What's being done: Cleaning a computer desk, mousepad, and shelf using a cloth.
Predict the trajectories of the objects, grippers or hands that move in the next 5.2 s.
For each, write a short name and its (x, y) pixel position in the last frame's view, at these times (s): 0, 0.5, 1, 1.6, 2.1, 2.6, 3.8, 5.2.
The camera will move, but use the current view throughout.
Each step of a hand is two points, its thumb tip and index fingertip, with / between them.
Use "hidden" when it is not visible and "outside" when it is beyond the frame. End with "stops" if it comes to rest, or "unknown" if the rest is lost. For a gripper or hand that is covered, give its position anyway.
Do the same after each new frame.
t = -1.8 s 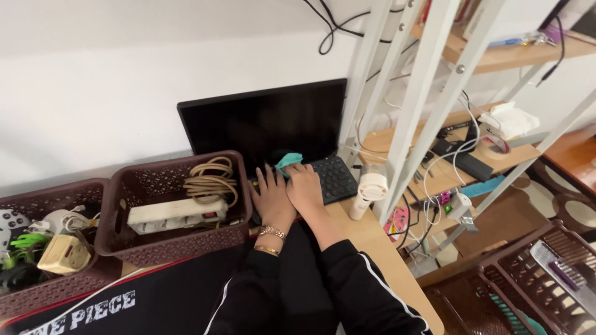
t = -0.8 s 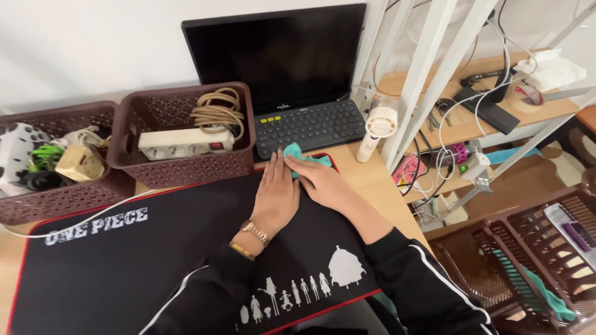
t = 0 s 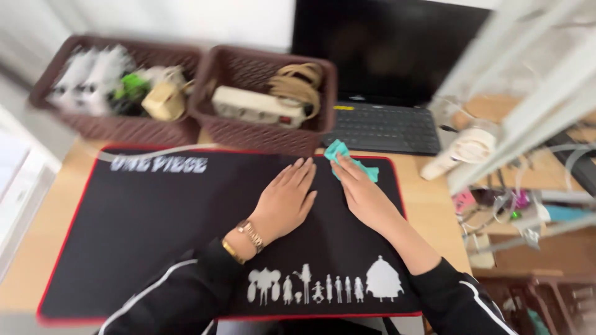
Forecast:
teal cleaning cloth: (346, 160) (301, 177) (188, 194) (164, 243) (147, 247) (137, 197) (310, 180) (411, 246)
left hand: (312, 191)/(309, 162) (257, 208)/(251, 178) (177, 226)/(160, 196) (101, 234)/(91, 206) (101, 231)/(89, 204) (104, 227)/(93, 201) (258, 227)/(255, 195) (348, 208)/(357, 181)
right hand: (344, 184)/(333, 162) (288, 203)/(281, 178) (191, 228)/(170, 207) (189, 254)/(157, 258) (176, 248)/(139, 256) (150, 210)/(123, 206) (314, 203)/(298, 184) (420, 279)/(414, 247)

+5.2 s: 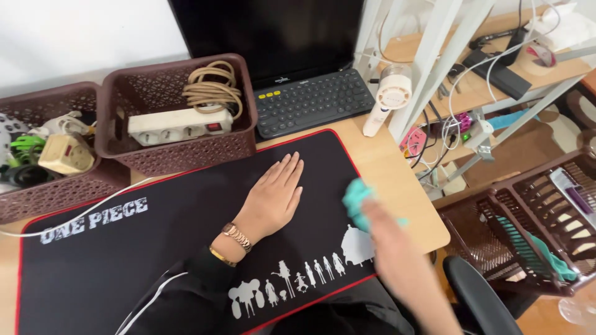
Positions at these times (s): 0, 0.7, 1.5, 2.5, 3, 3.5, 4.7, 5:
teal cleaning cloth: (365, 206) (346, 232) (328, 156) (277, 114) (277, 127) (282, 117) (332, 155) (343, 192)
left hand: (299, 190)/(300, 162) (306, 199)/(310, 175) (308, 194)/(297, 159) (300, 188)/(286, 157) (301, 188)/(285, 156) (301, 187)/(287, 152) (304, 194)/(293, 160) (332, 232)/(318, 187)
right hand: (381, 234)/(367, 206) (359, 259)/(342, 233) (322, 184)/(320, 157) (276, 135)/(263, 121) (281, 147)/(262, 134) (289, 138)/(281, 113) (338, 184)/(321, 165) (344, 228)/(335, 201)

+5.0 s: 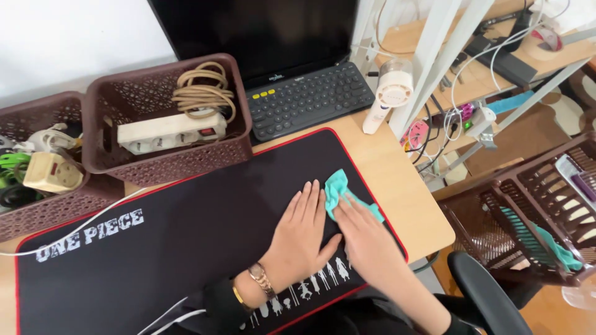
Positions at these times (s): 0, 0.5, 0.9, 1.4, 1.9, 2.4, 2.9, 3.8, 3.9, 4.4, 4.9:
teal cleaning cloth: (346, 196) (346, 203) (309, 182) (232, 192) (186, 197) (113, 288) (268, 253) (337, 216) (330, 227) (262, 290) (161, 325)
left hand: (337, 239)/(320, 193) (322, 223)/(309, 180) (296, 223)/(280, 183) (222, 234)/(196, 198) (135, 234)/(136, 212) (75, 244)/(93, 226) (84, 242)/(94, 230) (76, 227)/(21, 235) (75, 228)/(21, 236) (208, 304)/(172, 280) outside/(85, 318)
right hand: (349, 234)/(338, 206) (350, 229)/(342, 205) (307, 213)/(299, 182) (236, 221)/(222, 197) (196, 226)/(177, 204) (132, 321)/(102, 309) (287, 282)/(269, 266) (340, 248)/(327, 221) (337, 260)/(321, 234) (280, 325)/(252, 306) outside

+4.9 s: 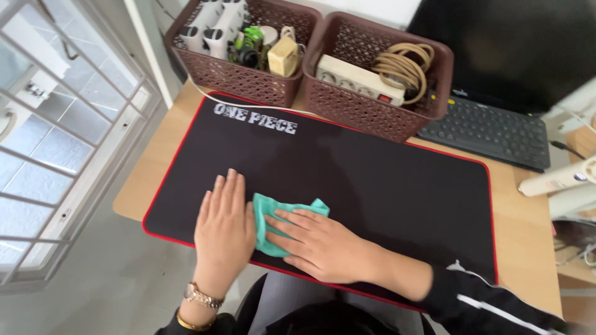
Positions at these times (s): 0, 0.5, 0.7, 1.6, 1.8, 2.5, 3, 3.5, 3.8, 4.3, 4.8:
teal cleaning cloth: (282, 221) (212, 180) (218, 165) (374, 155) (373, 151) (305, 151) (274, 129) (200, 139) (187, 179) (280, 182) (297, 140)
left hand: (250, 206)/(240, 176) (182, 174)/(164, 151) (190, 160)/(161, 142) (348, 149)/(330, 123) (332, 168)/(332, 141) (320, 168)/(323, 150) (285, 139)/(287, 113) (218, 147)/(212, 124) (207, 190)/(197, 165) (291, 195)/(291, 167) (322, 160)/(321, 135)
right hand: (289, 261)/(269, 234) (212, 213)/(202, 189) (215, 200)/(210, 174) (367, 180)/(363, 153) (372, 166)/(364, 152) (326, 155)/(321, 148) (313, 167)/(302, 144) (311, 169)/(301, 146) (309, 169)/(299, 145) (315, 164)/(307, 144) (320, 159)/(315, 137)

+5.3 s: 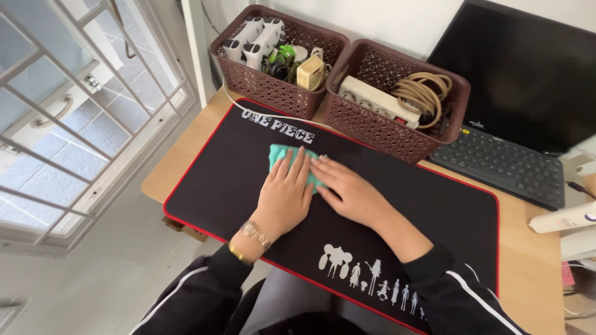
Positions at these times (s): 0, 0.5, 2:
teal cleaning cloth: (293, 164) (337, 200) (426, 194)
left hand: (313, 184)/(308, 155) (349, 225)/(350, 191) (408, 199)/(412, 186)
right hand: (321, 189)/(312, 162) (360, 234)/(354, 205) (431, 206)/(428, 182)

